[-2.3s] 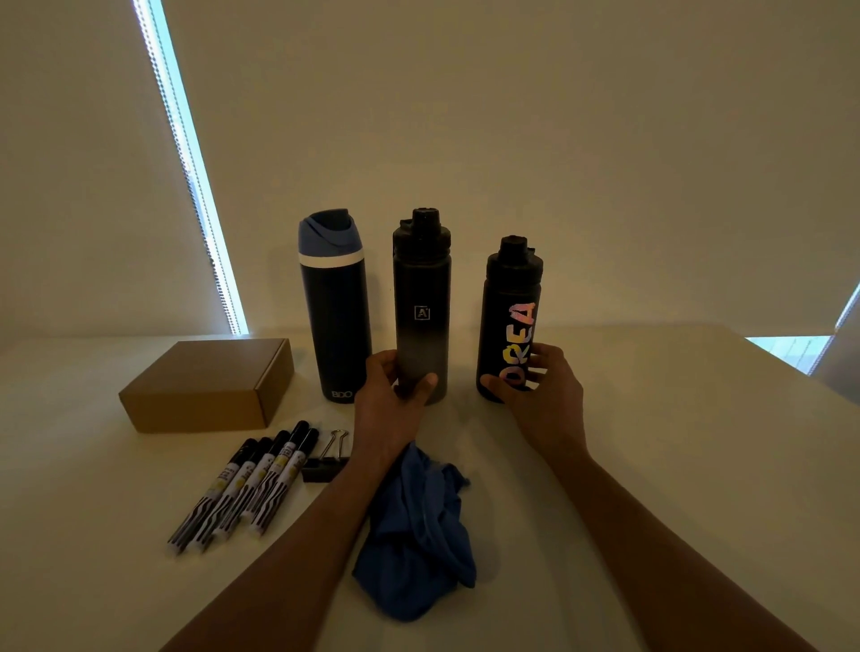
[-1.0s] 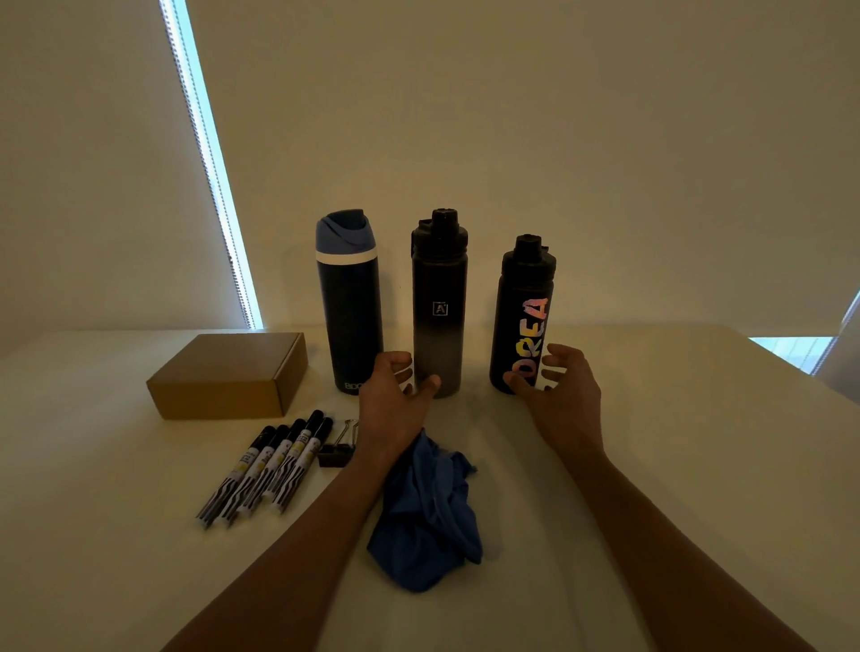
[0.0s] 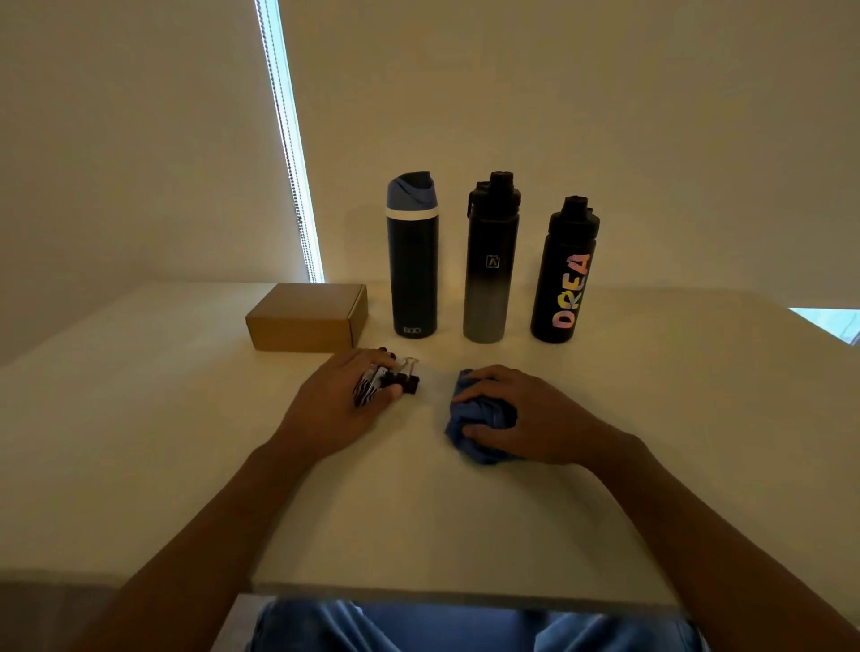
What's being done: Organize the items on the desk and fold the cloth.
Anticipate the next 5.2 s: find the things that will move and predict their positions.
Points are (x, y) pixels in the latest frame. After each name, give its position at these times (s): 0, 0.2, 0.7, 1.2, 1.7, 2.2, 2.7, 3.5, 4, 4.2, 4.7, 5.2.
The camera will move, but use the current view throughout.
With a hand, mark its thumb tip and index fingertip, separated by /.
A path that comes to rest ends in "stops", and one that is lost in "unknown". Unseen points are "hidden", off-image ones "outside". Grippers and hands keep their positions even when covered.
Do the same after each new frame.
blue cloth: (480, 418) (489, 408) (561, 399) (561, 399) (561, 399) (561, 399) (561, 399) (522, 386) (498, 367) (492, 377) (467, 337) (467, 337)
black-capped white marker: (323, 390) (323, 390) (323, 390) (323, 390) (323, 390) (325, 383) (376, 332) (426, 319) (434, 330) (414, 328) (338, 338) (329, 381)
black-capped white marker: (377, 383) (377, 383) (377, 383) (377, 383) (377, 383) (377, 383) (377, 383) (377, 383) (377, 383) (377, 383) (377, 383) (397, 383)
left hand: (396, 383)/(392, 355) (406, 389)/(398, 356) (370, 368)/(371, 357) (313, 395)/(312, 352) (307, 438)/(333, 336) (321, 430)/(337, 324) (392, 387)/(367, 268) (417, 319)/(432, 306) (416, 335)/(435, 327) (403, 334)/(416, 319) (337, 350)/(329, 332) (337, 375)/(327, 370)
right hand: (465, 431)/(456, 397) (485, 413)/(469, 384) (461, 398)/(453, 368) (352, 411)/(375, 338) (339, 419)/(367, 336) (346, 411)/(371, 334) (412, 350)/(420, 326) (495, 323)/(493, 322) (493, 304)/(489, 301) (488, 318)/(483, 309) (357, 401)/(378, 344) (325, 417)/(347, 349)

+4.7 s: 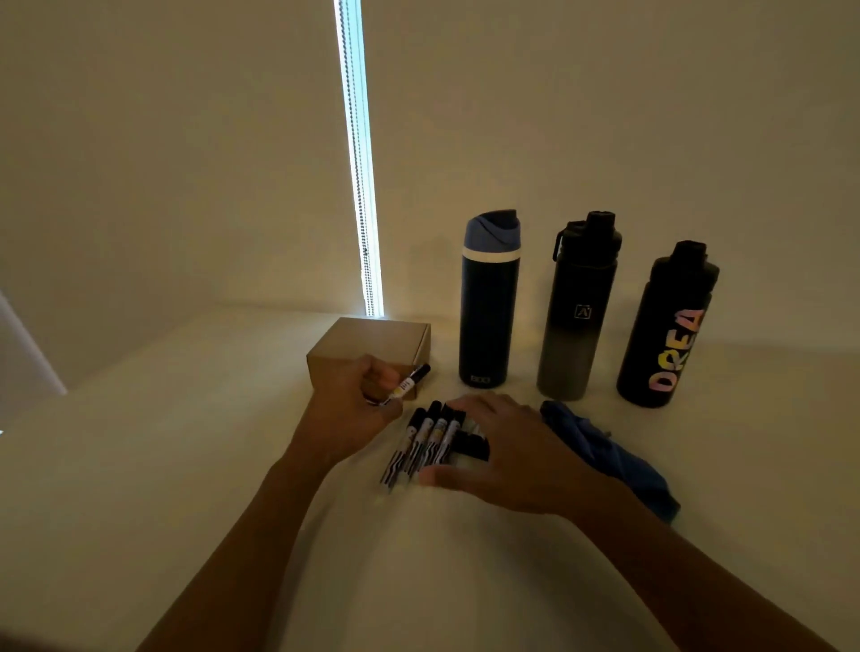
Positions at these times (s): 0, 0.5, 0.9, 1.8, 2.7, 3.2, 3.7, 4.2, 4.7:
black-capped white marker: (402, 387) (390, 436) (437, 433) (440, 427) stops
black-capped white marker: (404, 446) (404, 446) (449, 435) (456, 430) (457, 434) (457, 434) (475, 432) stops
black-capped white marker: (422, 437) (417, 442) (461, 440) (480, 434) (480, 435) (478, 435) (480, 437) (487, 436) (487, 436)
black-capped white marker: (435, 438) (430, 444) (473, 443) (492, 438) (493, 436) (491, 435) (492, 437) (512, 439) (504, 438)
black-capped white marker: (449, 441) (468, 445) (484, 448) hidden (505, 439) (504, 435) (506, 438) (526, 440) (518, 439)
left hand: (400, 402)/(394, 382) (399, 431)/(388, 424) (441, 436)/(438, 419) (435, 470)/(448, 419) (452, 480)/(456, 407) (453, 480)/(460, 411) (467, 483)/(464, 394) (467, 481)/(457, 388) (484, 487)/(497, 378)
right hand: (426, 474)/(447, 400) (387, 488)/(410, 400) (441, 483)/(459, 402) (452, 476)/(459, 387) (475, 481)/(483, 386) (477, 482)/(487, 381) (490, 487)/(495, 389) (515, 489)/(514, 392) (508, 488)/(502, 396)

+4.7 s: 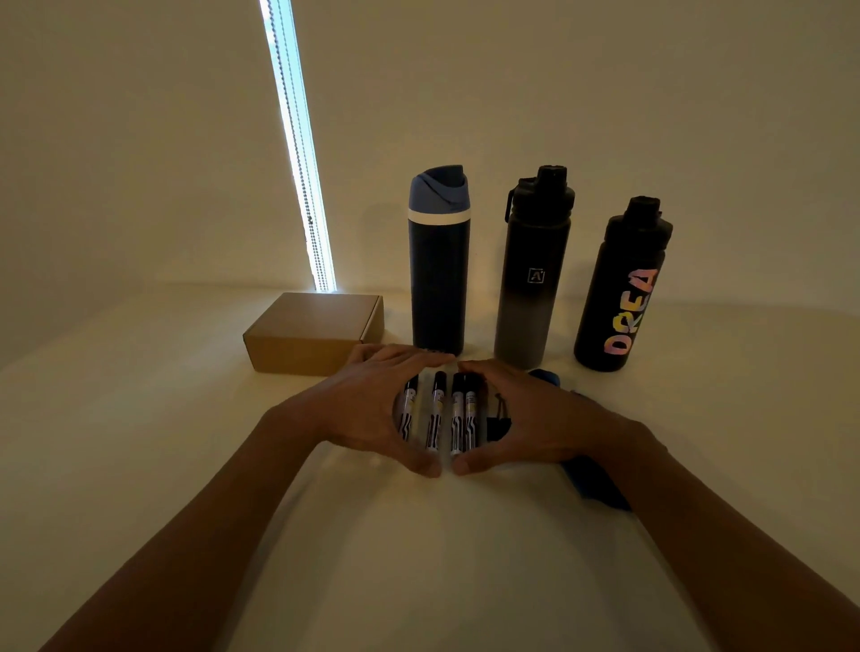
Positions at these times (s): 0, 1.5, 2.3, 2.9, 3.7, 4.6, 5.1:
blue cloth: (591, 470) (591, 470) (591, 470) (591, 470) (591, 470) (715, 510) hidden
black binder clip: (499, 426) (499, 426) (524, 429) stops
black-capped white marker: (437, 411) (458, 417) (433, 411) stops
black-capped white marker: (457, 413) (482, 415) (459, 415) stops
left hand: (435, 465)/(449, 351) (448, 463)/(456, 351) (441, 459)/(439, 339) (455, 462)/(451, 339) (444, 462)/(438, 341) (499, 423)/(498, 396) (668, 415)/(641, 377)
right hand: (459, 465)/(455, 369) (479, 471)/(473, 364) (515, 445)/(508, 376) (490, 461)/(490, 356) (488, 458)/(484, 355) (610, 399)/(618, 390) (665, 360)/(655, 357)

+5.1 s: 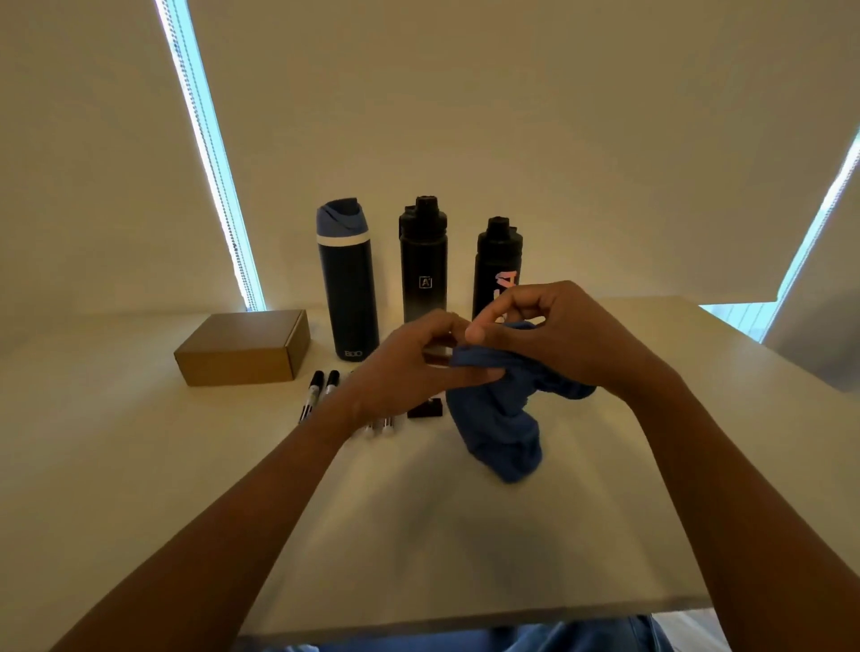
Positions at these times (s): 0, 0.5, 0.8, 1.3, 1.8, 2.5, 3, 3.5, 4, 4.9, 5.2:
blue cloth: (503, 401) (525, 360) (552, 324) (552, 351) (574, 315) (602, 434) (599, 430) (570, 421) (592, 419) (578, 411) (576, 412)
left hand: (487, 366)/(478, 345) (466, 266)/(472, 250) (532, 210)/(536, 227) (495, 189)/(497, 215) (471, 184)/(470, 178) (507, 442)/(469, 437) (473, 375)/(473, 369) (479, 375)/(471, 368) (524, 358)/(517, 333) (680, 472)/(675, 459) (708, 480)/(701, 477)
right hand: (477, 328)/(479, 329) (549, 284)/(551, 289) (580, 223)/(557, 240) (597, 314)/(578, 291) (703, 226)/(686, 216) (738, 467)/(710, 457) (721, 387)/(712, 387) (655, 382)/(656, 376) (699, 404)/(706, 402) (727, 417)/(699, 419) (719, 433)/(690, 427)

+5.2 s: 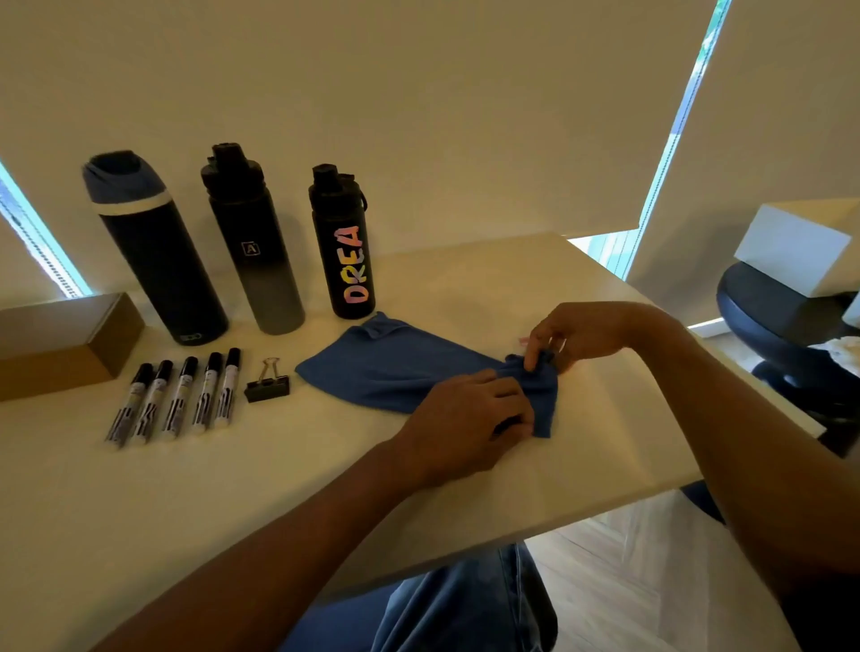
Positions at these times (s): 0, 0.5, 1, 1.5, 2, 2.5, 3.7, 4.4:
blue cloth: (423, 372) (403, 373) (424, 420) (401, 397) (401, 390) (403, 325) (399, 360) (584, 388)
left hand: (529, 424)/(527, 421) (398, 410)/(408, 384) (346, 387)/(355, 400) (332, 357)/(325, 360) (343, 343)/(337, 343) (348, 317)/(350, 313) (358, 377)/(351, 368) (378, 414)/(381, 408)
right hand: (554, 372)/(529, 371) (494, 374)/(478, 369) (465, 369)/(459, 368) (408, 337)/(409, 331) (415, 341)/(421, 337) (460, 331)/(448, 314) (393, 376)/(366, 357) (568, 393)/(561, 363)

